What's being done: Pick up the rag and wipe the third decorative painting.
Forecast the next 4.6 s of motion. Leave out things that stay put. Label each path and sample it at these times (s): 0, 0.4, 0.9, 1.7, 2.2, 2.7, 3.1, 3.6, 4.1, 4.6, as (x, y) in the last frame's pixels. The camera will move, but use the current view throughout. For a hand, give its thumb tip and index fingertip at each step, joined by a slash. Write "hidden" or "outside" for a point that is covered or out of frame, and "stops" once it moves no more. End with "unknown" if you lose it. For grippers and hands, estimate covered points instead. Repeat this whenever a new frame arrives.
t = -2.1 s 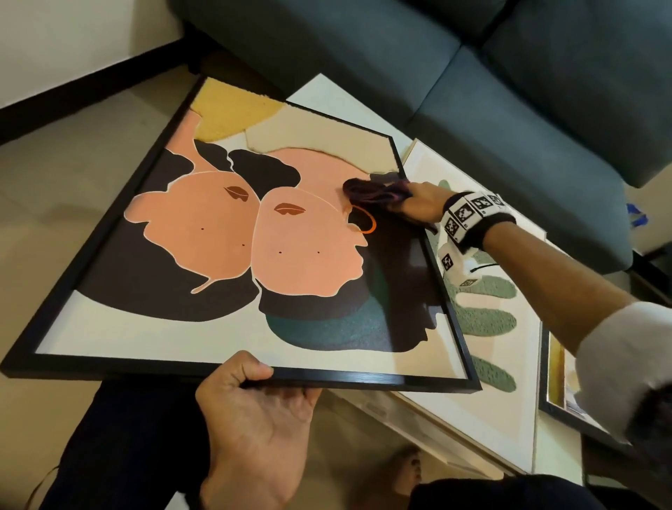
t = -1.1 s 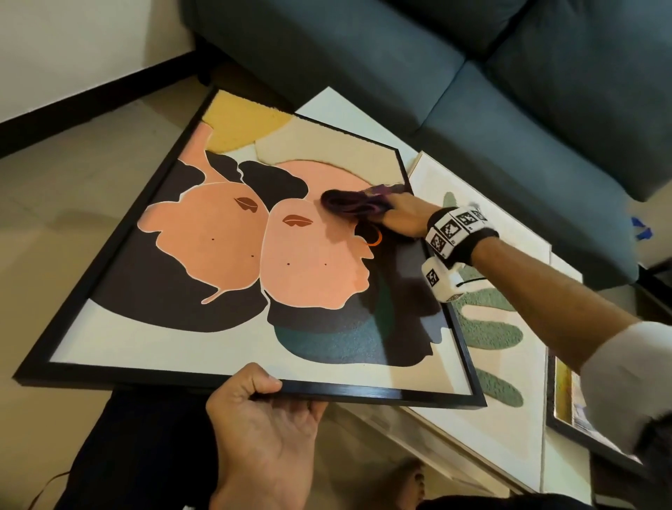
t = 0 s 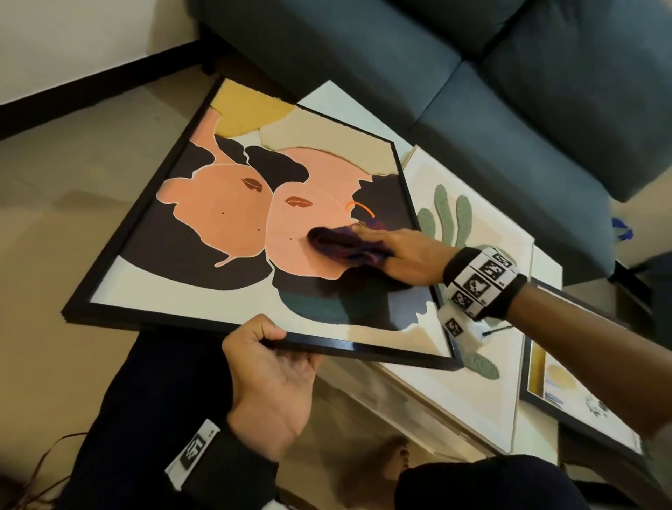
black-framed painting of two faces: (271, 218) (266, 222) (267, 224) (266, 228) (266, 228) (265, 229) (264, 229) (260, 229) stops
purple patterned rag: (344, 245) (356, 251) (349, 295) (339, 341) (265, 303) (307, 291) (334, 269) (321, 267) (322, 247) (341, 234)
left hand: (289, 332)/(294, 304) (292, 333)/(295, 307) (293, 332)/(297, 314) (281, 302)/(307, 290) (276, 317)/(299, 292) (285, 325)/(305, 299) (289, 330)/(294, 317) stops
right hand: (372, 259)/(347, 235) (383, 273)/(354, 244) (393, 320)/(348, 275) (348, 360)/(339, 350) (289, 325)/(304, 333) (335, 314)/(330, 310) (374, 299)/(339, 263) (347, 296)/(323, 272) (353, 276)/(323, 236) (355, 258)/(337, 226)

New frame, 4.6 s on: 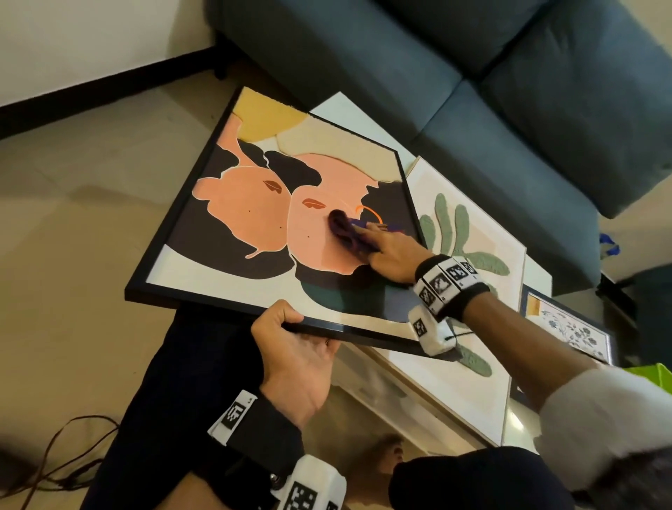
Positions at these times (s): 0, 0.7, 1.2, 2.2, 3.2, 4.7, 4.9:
purple patterned rag: (353, 233) (351, 224) (328, 232) (328, 220) (350, 191) (325, 157) (331, 158)
left hand: (311, 312)/(316, 301) (310, 312)/(313, 307) (311, 311)/(313, 304) (308, 309)/(316, 299) (308, 312)/(317, 293) (306, 315)/(320, 292) (308, 313)/(321, 286)
right hand: (365, 255)/(348, 226) (349, 242)/(340, 215) (348, 251)/(326, 225) (343, 238)/(326, 214) (352, 209)/(342, 188) (327, 161)/(333, 168) (327, 163)/(336, 164)

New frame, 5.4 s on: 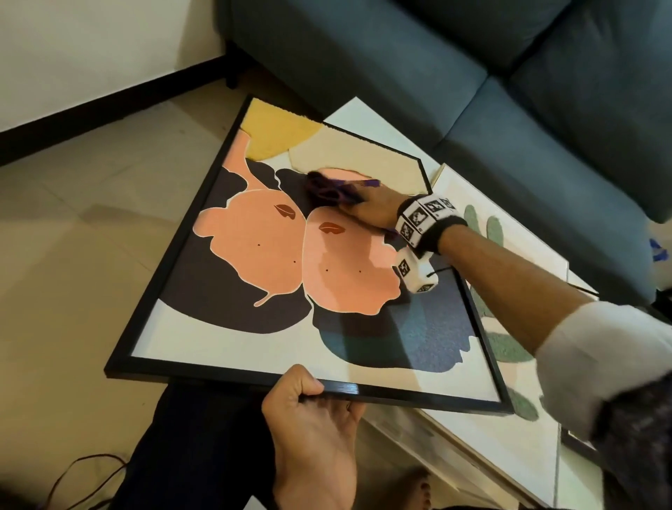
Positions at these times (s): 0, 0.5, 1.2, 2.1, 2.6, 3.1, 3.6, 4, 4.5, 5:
black-framed painting of two faces: (306, 250) (301, 252) (300, 250) (298, 256) (300, 259) (299, 259) (300, 264) (297, 269) (296, 269) (303, 268)
purple patterned rag: (334, 189) (319, 183) (308, 215) (317, 246) (320, 262) (292, 341) (300, 353) (323, 351) (265, 372) (257, 342)
left hand: (328, 381)/(334, 364) (324, 375)/(344, 355) (326, 374)/(339, 365) (324, 374)/(340, 366) (328, 374)/(339, 365) (310, 365)/(333, 342) (311, 365)/(338, 341) (311, 371)/(321, 362) (305, 372)/(320, 360) (325, 375)/(344, 352)
right hand: (341, 207)/(335, 195) (324, 199)/(317, 181) (320, 229)/(312, 212) (325, 269)/(316, 244) (336, 289)/(319, 258) (329, 371)/(283, 326) (332, 379)/(294, 334) (347, 375)/(328, 350) (287, 395)/(294, 412) (263, 360)/(289, 387)

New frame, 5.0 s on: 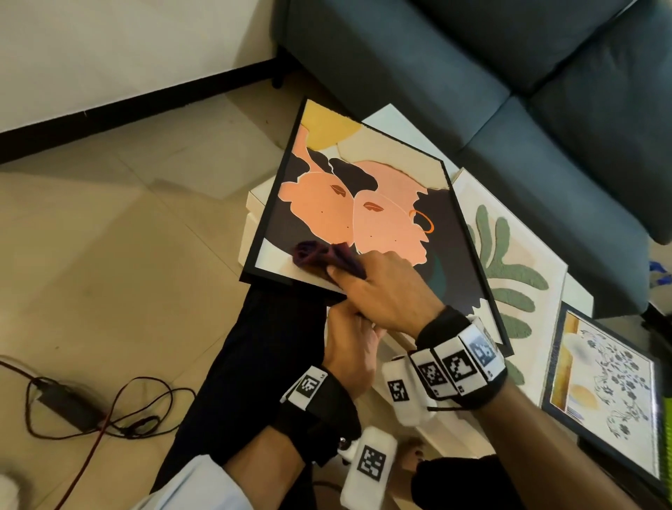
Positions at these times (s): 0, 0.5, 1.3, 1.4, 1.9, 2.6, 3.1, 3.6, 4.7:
purple patterned rag: (326, 258) (303, 270) (306, 239) (300, 246) (301, 213) (321, 225) (345, 208) (309, 196) (331, 167)
left hand: (361, 301)/(378, 283) (341, 315)/(358, 306) (386, 314)/(378, 312) (387, 313)/(378, 313) (385, 315)/(387, 299) (384, 316)/(395, 302) (387, 319)/(394, 308) (385, 317)/(386, 305) (385, 321)/(379, 318)
right hand: (329, 269)/(344, 292) (323, 286)/(304, 275) (337, 255)/(299, 246) (337, 263)/(293, 255) (316, 227)/(297, 222) (346, 249)/(315, 233) (346, 213)/(345, 215) (333, 210)/(311, 196) (341, 187)/(332, 167)

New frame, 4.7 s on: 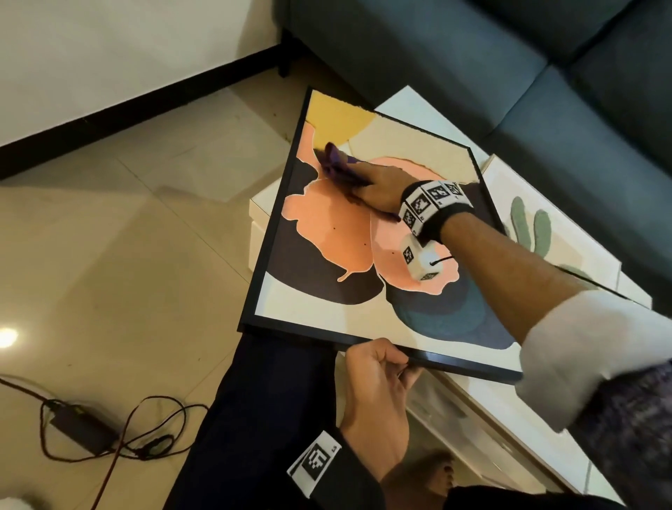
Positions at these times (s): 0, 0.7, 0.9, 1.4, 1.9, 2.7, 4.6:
purple patterned rag: (340, 168) (327, 148) (334, 138) (333, 136) (316, 134) (308, 275) (251, 298)
left hand: (408, 361)/(401, 360) (408, 361)/(406, 350) (408, 362)/(402, 357) (408, 360)/(411, 349) (409, 362)/(403, 357) (408, 363)/(392, 361) unknown
right hand: (352, 192)/(341, 168) (331, 157)/(338, 159) (336, 138)/(341, 142) (336, 134)/(338, 142) (314, 133)/(312, 145) (325, 278)/(315, 285) (283, 307)/(241, 292)

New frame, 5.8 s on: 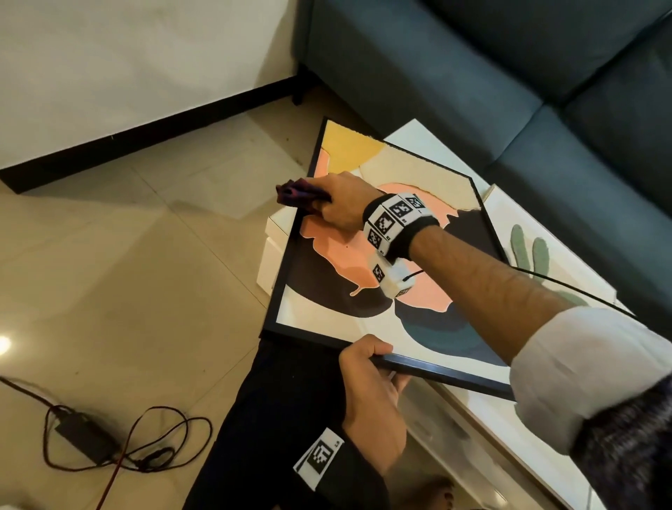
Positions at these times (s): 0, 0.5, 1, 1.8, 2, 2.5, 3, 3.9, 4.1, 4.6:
black-framed painting of two faces: hidden hidden (394, 259) (418, 261) (415, 259) (396, 235) (380, 197) (308, 193) (323, 171) (336, 147)
purple patterned rag: (301, 195) (286, 268) (372, 335) (510, 357) (521, 337) (507, 308) (489, 278) (420, 251) (417, 238) (424, 231)
right hand: (313, 207)/(297, 185) (309, 271)/(275, 255) (406, 347)/(371, 335) (540, 385)/(512, 351) (553, 362)/(522, 332) (512, 331)/(512, 295) (495, 305)/(495, 274) (425, 283)/(425, 247) (423, 266)/(424, 233) (428, 256)/(434, 228)

